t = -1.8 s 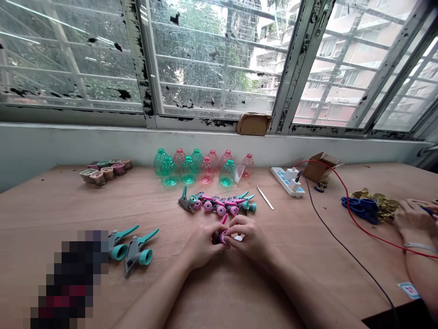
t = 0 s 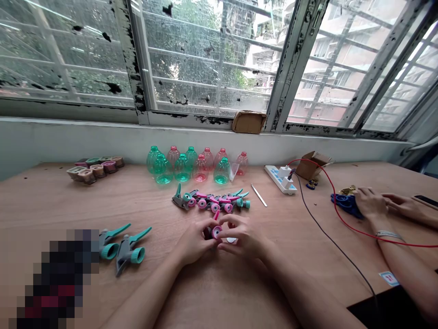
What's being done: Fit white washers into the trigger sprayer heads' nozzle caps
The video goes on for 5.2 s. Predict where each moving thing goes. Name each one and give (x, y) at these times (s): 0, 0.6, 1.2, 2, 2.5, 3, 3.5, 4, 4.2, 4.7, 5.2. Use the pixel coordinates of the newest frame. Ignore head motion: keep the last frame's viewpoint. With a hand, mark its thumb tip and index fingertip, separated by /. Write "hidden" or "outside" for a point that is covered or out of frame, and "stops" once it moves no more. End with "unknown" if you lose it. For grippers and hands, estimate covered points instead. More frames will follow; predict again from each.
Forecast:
pink and grey trigger sprayer head: (214, 230) (213, 229) (214, 230) (197, 212) (175, 200) (167, 204) stops
teal and grey trigger sprayer head: (129, 252) (129, 252) (129, 252) (129, 252) (129, 252) (129, 252) (171, 246) (212, 239) (218, 242) (212, 227) (215, 229)
small bunch of white washers: (231, 240) (230, 238) (231, 238) (232, 235) (230, 234) (229, 232) (228, 233) (229, 232) stops
left hand: (219, 240)/(222, 232) (220, 237)/(223, 231) (220, 239)/(224, 230) (198, 217)/(203, 206) (175, 207)/(176, 193) (154, 210)/(159, 211) unknown
right hand: (219, 247)/(217, 240) (217, 246)/(214, 232) (219, 246)/(219, 237) (231, 243)/(227, 233) (234, 239)/(228, 235) (232, 238)/(227, 233) (231, 238)/(226, 233) (230, 238)/(226, 231) (230, 238)/(228, 232) (227, 232)/(228, 231) (221, 233)/(221, 228)

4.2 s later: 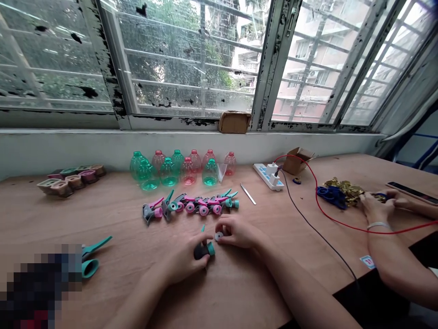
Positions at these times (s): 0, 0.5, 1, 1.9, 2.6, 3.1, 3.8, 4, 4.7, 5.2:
teal and grey trigger sprayer head: (204, 249) (197, 234) (200, 235) (200, 236) (199, 236) (198, 238) (198, 237) (179, 221) (140, 213) (136, 219)
left hand: (205, 257)/(214, 242) (200, 241)/(208, 230) (203, 241)/(210, 232) (203, 245)/(213, 233) (203, 245)/(213, 231) (203, 245)/(213, 231) (203, 244)/(213, 230) (185, 226)/(193, 213) (139, 218)/(145, 201) (130, 218)/(132, 210)
right hand: (219, 242)/(217, 236) (216, 236)/(217, 235) (209, 238)/(209, 233) (209, 238)/(206, 238) (209, 238)/(206, 238) (210, 238)/(205, 238) (210, 238)/(207, 234) (212, 240)/(212, 228) (216, 246)/(212, 237) (216, 245)/(213, 238)

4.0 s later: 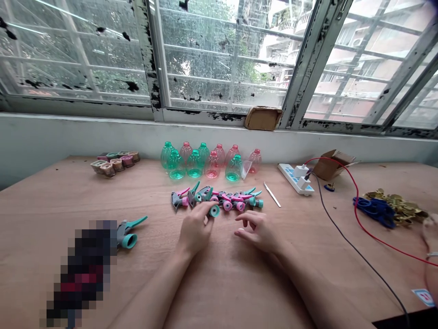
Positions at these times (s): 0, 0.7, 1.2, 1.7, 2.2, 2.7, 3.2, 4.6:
teal and grey trigger sprayer head: (211, 209) (173, 196) (171, 201) (165, 204) stops
teal and grey trigger sprayer head: (126, 234) (126, 234) (126, 234) (125, 239) (209, 241) (213, 246) (220, 237) (225, 228)
small bunch of white washers: hidden (242, 231) (241, 232) (241, 231) (241, 231) (241, 231) (242, 232) (232, 231)
left hand: (211, 216)/(218, 204) (169, 201)/(174, 187) (163, 200)/(163, 193) (163, 196)/(163, 199) (204, 208)/(212, 209) (202, 246)/(214, 245) (218, 246)/(223, 240) (223, 237)/(230, 229)
right hand: (236, 233)/(235, 221) (239, 239)/(235, 230) (239, 239)/(235, 231) (239, 238)/(235, 231) (240, 239)/(235, 230) (241, 238)/(235, 231) (247, 237)/(239, 234) (231, 231)/(233, 231)

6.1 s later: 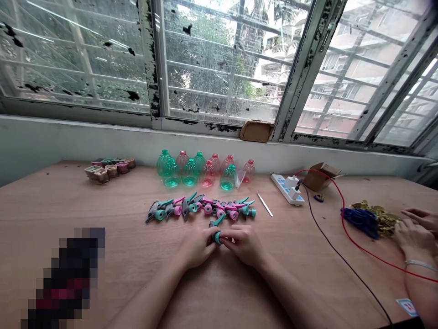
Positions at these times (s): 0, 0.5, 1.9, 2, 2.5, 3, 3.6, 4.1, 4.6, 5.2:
teal and grey trigger sprayer head: (216, 235) (215, 234) (154, 206) stops
teal and grey trigger sprayer head: (250, 211) (250, 211) (250, 211) (248, 210) (254, 210) (260, 205) (217, 246) (216, 242) stops
metal tweezers: (265, 205) (265, 205) (265, 205) (265, 205) (265, 205) (263, 202) (261, 200) (261, 204) (255, 204) (257, 205)
left hand: (216, 243)/(222, 238) (217, 241)/(222, 237) (149, 207)/(156, 200) (150, 206)/(155, 200) (190, 209)/(193, 208) (209, 227)/(214, 225) (213, 254)/(222, 247) (211, 249)/(221, 243) (213, 249)/(221, 243) (214, 247)/(221, 241)
right hand: (221, 238)/(218, 238) (224, 237)/(221, 238) (244, 215)/(242, 217) (250, 211)/(247, 212) (252, 215)/(250, 207) (255, 207)/(256, 200) (256, 205)/(254, 206) (259, 211)/(259, 212) (263, 210)/(263, 210) (262, 210)/(262, 208)

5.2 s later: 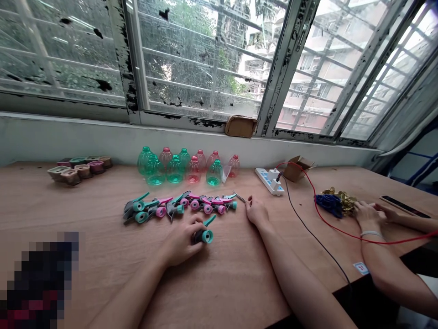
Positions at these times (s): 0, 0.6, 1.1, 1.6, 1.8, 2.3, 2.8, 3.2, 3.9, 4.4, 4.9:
metal tweezers: (242, 199) (239, 192) (228, 210) (216, 235) (216, 235) (216, 239) (219, 240) stops
left hand: (202, 243)/(208, 237) (202, 243)/(205, 239) (202, 245)/(206, 246) (203, 244)/(204, 246) (203, 245)/(203, 247) (202, 245)/(203, 247) (202, 245)/(201, 248) (201, 245)/(200, 249) (203, 245)/(204, 248) (205, 247)/(207, 249) (203, 245)/(202, 250)
right hand: (247, 203)/(247, 202) (244, 200)/(240, 198) (230, 213)/(225, 219) (233, 235)/(229, 241) (232, 235)/(231, 241) (230, 241)/(229, 246) (222, 239)/(229, 251) (223, 239)/(230, 252) (223, 242)/(233, 257) (222, 243)/(233, 258) (223, 242)/(227, 256)

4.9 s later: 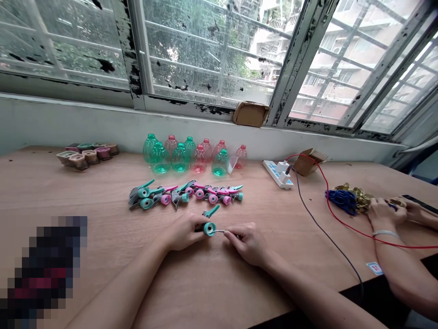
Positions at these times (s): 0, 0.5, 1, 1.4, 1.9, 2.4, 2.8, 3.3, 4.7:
teal and grey trigger sprayer head: (207, 227) (206, 222) (206, 219) (206, 219) (209, 223) (209, 222) (209, 222) (209, 226) (133, 241)
metal tweezers: (225, 232) (224, 228) (223, 225) (223, 223) (224, 225) (245, 219) (279, 211) (245, 199) (267, 214)
white washer: (210, 228) (210, 224) (209, 221) (209, 221) (214, 224) (236, 217) (268, 212) hidden hidden
left hand: (206, 234)/(205, 238) (212, 231)/(208, 233) (212, 228)/(207, 231) (213, 227)/(207, 231) (215, 232)/(213, 234) (214, 231)/(209, 233) (213, 230)/(207, 233) (212, 234)/(207, 236) (216, 227)/(212, 230)
right hand: (227, 232)/(230, 246) (225, 227)/(227, 242) (225, 226)/(226, 239) (225, 226)/(227, 239) (223, 226)/(221, 237) (244, 221)/(240, 224) (280, 211)/(283, 217) (246, 201)/(242, 203) (240, 200)/(241, 194)

